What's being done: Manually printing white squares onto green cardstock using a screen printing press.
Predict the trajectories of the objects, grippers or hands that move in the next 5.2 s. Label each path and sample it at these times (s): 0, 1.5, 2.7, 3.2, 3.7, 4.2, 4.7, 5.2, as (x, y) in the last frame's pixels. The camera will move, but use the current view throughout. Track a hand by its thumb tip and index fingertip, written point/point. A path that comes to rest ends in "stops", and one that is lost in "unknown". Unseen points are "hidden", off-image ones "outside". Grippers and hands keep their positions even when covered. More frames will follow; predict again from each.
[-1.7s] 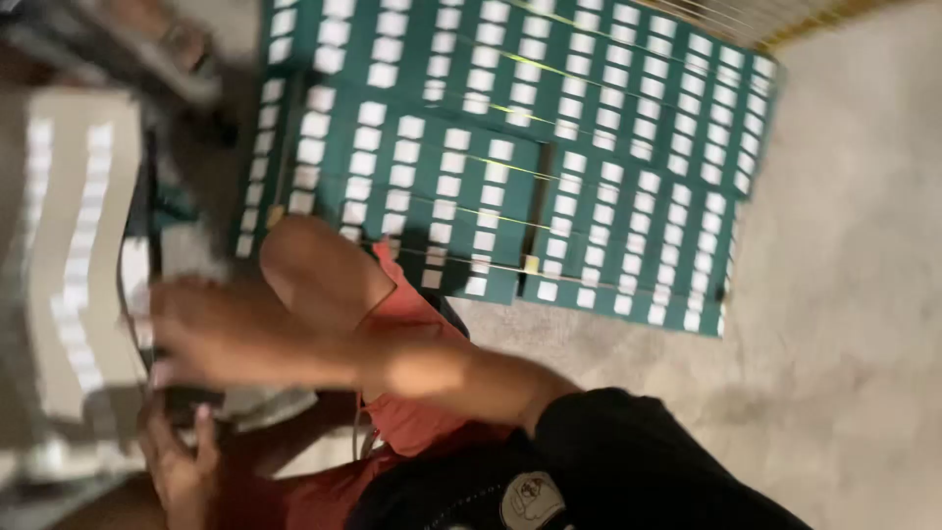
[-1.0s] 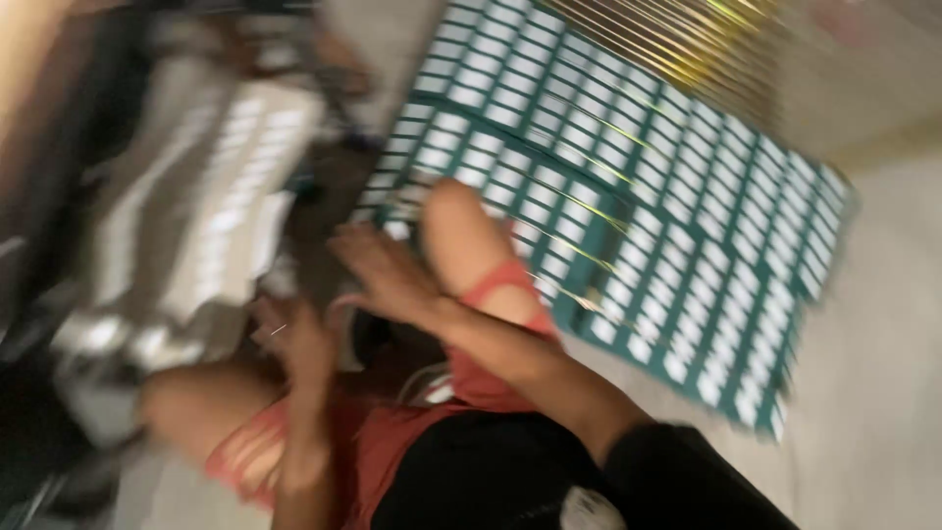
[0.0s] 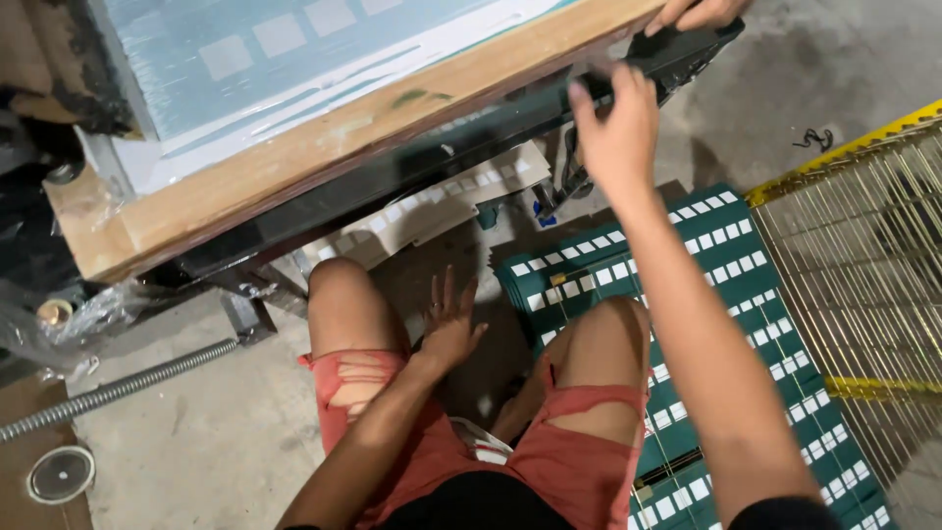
green cardstock sheet with white squares: hidden hidden (673, 346) outside (887, 399) (850, 370) (785, 346) (792, 353)
left hand: (486, 328)/(472, 279) (488, 316)/(475, 285) (515, 309)/(530, 291) (550, 306)/(557, 291) (466, 329)/(467, 323) (440, 363)/(438, 348) (436, 370)/(435, 354) (414, 375)/(421, 360)

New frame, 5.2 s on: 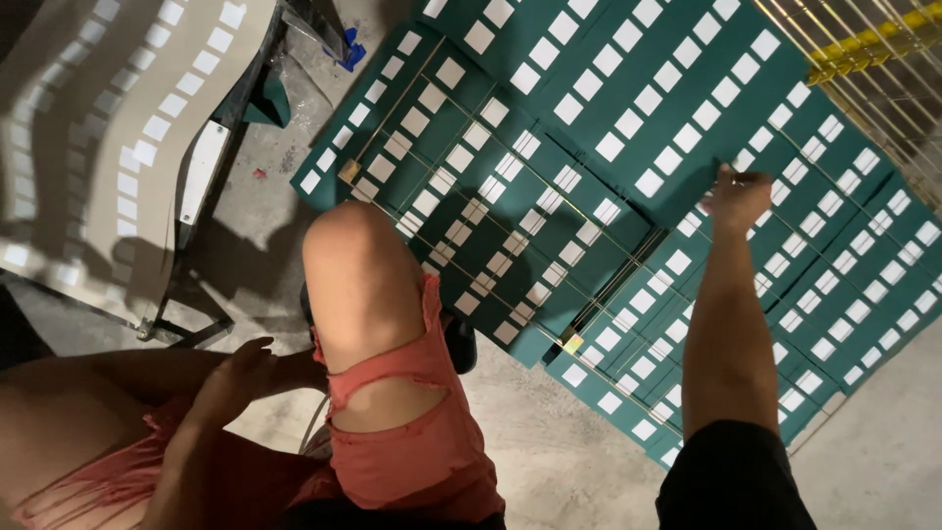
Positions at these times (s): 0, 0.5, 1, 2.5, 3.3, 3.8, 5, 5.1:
green cardstock sheet with white squares: hidden hidden hidden hidden outside outside (329, 380) (338, 362)
left hand: (264, 377)/(271, 351) (243, 365)/(245, 340) (227, 362)/(205, 325) (191, 357)/(131, 332) (271, 343)/(264, 315) (83, 370)/(102, 335) (147, 366)/(175, 313) (156, 362)/(182, 308)
right hand: (722, 164)/(733, 172) (483, 179)/(505, 152) (166, 363)/(143, 317) outside outside unknown

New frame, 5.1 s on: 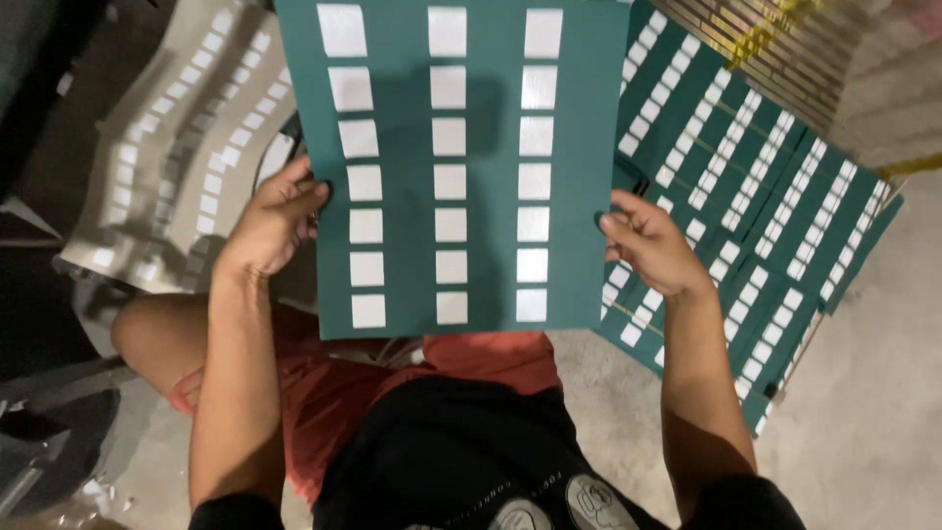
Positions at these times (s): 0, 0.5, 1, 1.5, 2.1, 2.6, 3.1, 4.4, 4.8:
green cardstock sheet with white squares: (453, 162) (486, 164) (513, 163) (502, 162) (435, 150) (400, 99) (422, 95) hidden hidden
left hand: (329, 190)/(343, 159) (360, 171)/(373, 148) (391, 159)/(406, 133) (377, 164)/(392, 139) (290, 173)/(302, 144) (321, 271)/(305, 250) (306, 259)/(322, 255) (328, 261)/(338, 256) (333, 258)/(342, 254)
right hand: (606, 218)/(588, 201) (618, 217)/(605, 206) (634, 220)/(626, 215) (623, 229)/(617, 223) (578, 198)/(571, 185) (543, 148)/(531, 127) (549, 135)/(537, 112) (369, 238)/(360, 237) (368, 258)/(367, 255)

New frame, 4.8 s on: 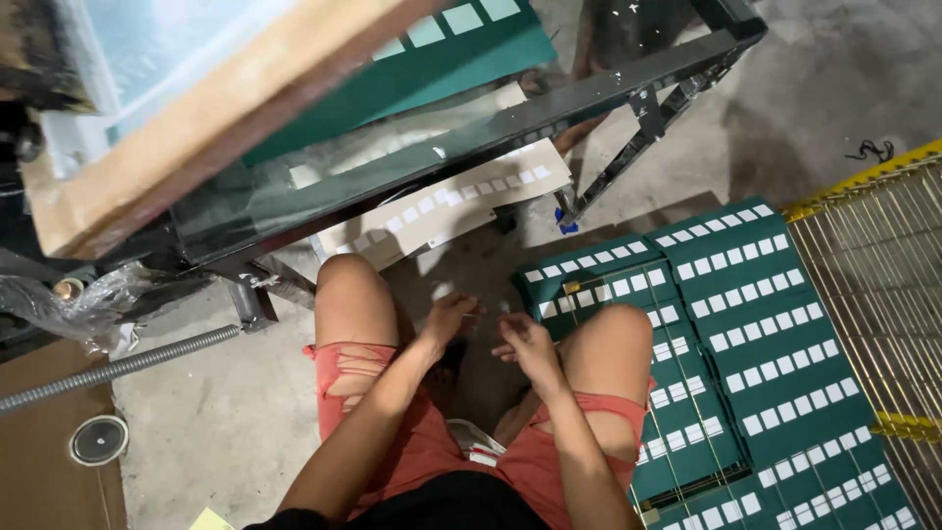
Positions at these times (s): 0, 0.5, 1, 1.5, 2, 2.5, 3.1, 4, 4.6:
green cardstock sheet with white squares: (412, 59) hidden hidden hidden hidden hidden hidden (380, 45) (532, 176)
left hand: (472, 298)/(478, 299) (486, 312)/(483, 308) (488, 311)/(487, 305) (491, 311)/(489, 306) (491, 310)/(488, 306) (493, 309)/(490, 304) (499, 310)/(498, 306) stops
right hand: (504, 324)/(500, 318) (481, 352)/(488, 337) (482, 359)/(491, 344) (484, 360)/(496, 352) (485, 359)/(494, 348) (489, 351)/(494, 339) (590, 122)/(593, 115) (530, 5)/(555, 0) unknown

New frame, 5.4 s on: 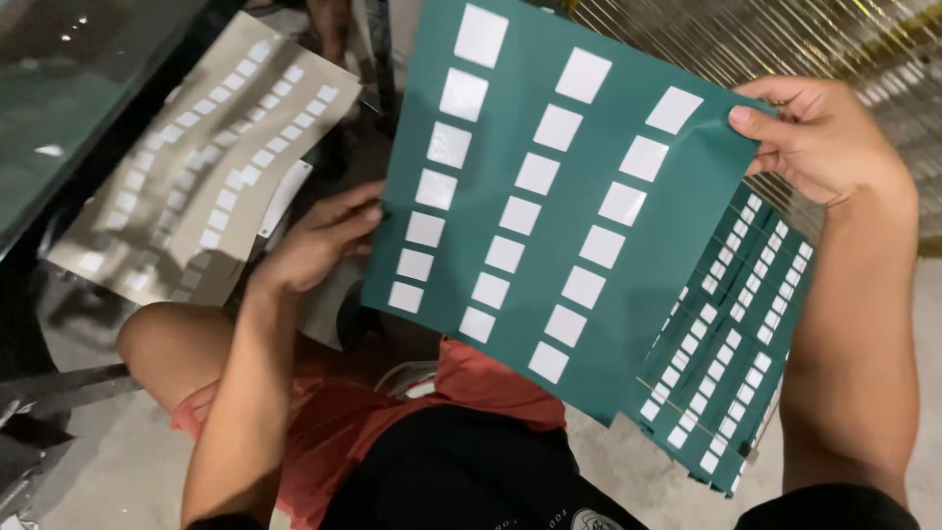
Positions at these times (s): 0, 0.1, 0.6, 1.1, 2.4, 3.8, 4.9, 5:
green cardstock sheet with white squares: (545, 199) (581, 209) (692, 217) (706, 224) (847, 311) (704, 219) (813, 222) (813, 222)
left hand: (372, 213)/(391, 190) (412, 215)/(431, 191) (464, 223)/(479, 192) (475, 220)/(489, 192) (344, 234)/(337, 217) (315, 340)/(326, 314) (328, 300)/(327, 270) (327, 297)/(320, 262)
right hand: (738, 115)/(725, 105) (755, 132)/(743, 122) (780, 175)/(777, 169) (733, 289)/(696, 255) (877, 367)/(877, 359) (745, 275)/(749, 278) (393, 260)/(395, 218) (353, 274)/(356, 227)

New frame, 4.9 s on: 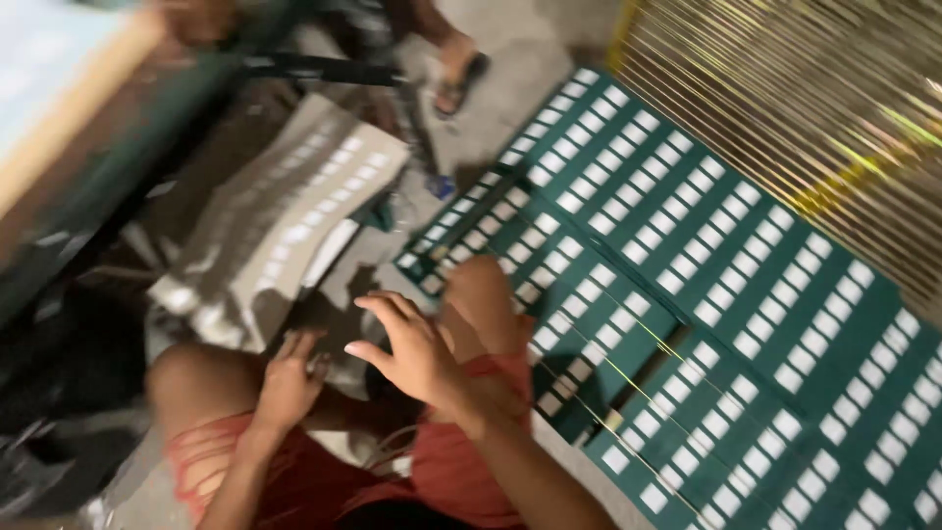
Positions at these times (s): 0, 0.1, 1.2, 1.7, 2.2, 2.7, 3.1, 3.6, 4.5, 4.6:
green cardstock sheet with white squares: hidden hidden hidden hidden (69, 131) (10, 150) (25, 112) (395, 284) (502, 386) (521, 375)
left hand: (325, 363)/(327, 334) (320, 362)/(316, 330) (385, 362)/(366, 335) (394, 358)/(374, 322) (396, 354)/(370, 311) (394, 351)/(375, 316) (390, 345)/(366, 313) (203, 319)/(251, 298) (357, 369)/(382, 320) (380, 370)/(403, 323)
right hand: (357, 345)/(366, 303) (330, 350)/(339, 304) (373, 328)/(376, 308) (223, 107)/(221, 84) (134, 16)/(182, 22) (44, 22)/(63, 4) outside (606, 145)/(594, 141) (768, 343)/(728, 293) (761, 424)/(717, 359)

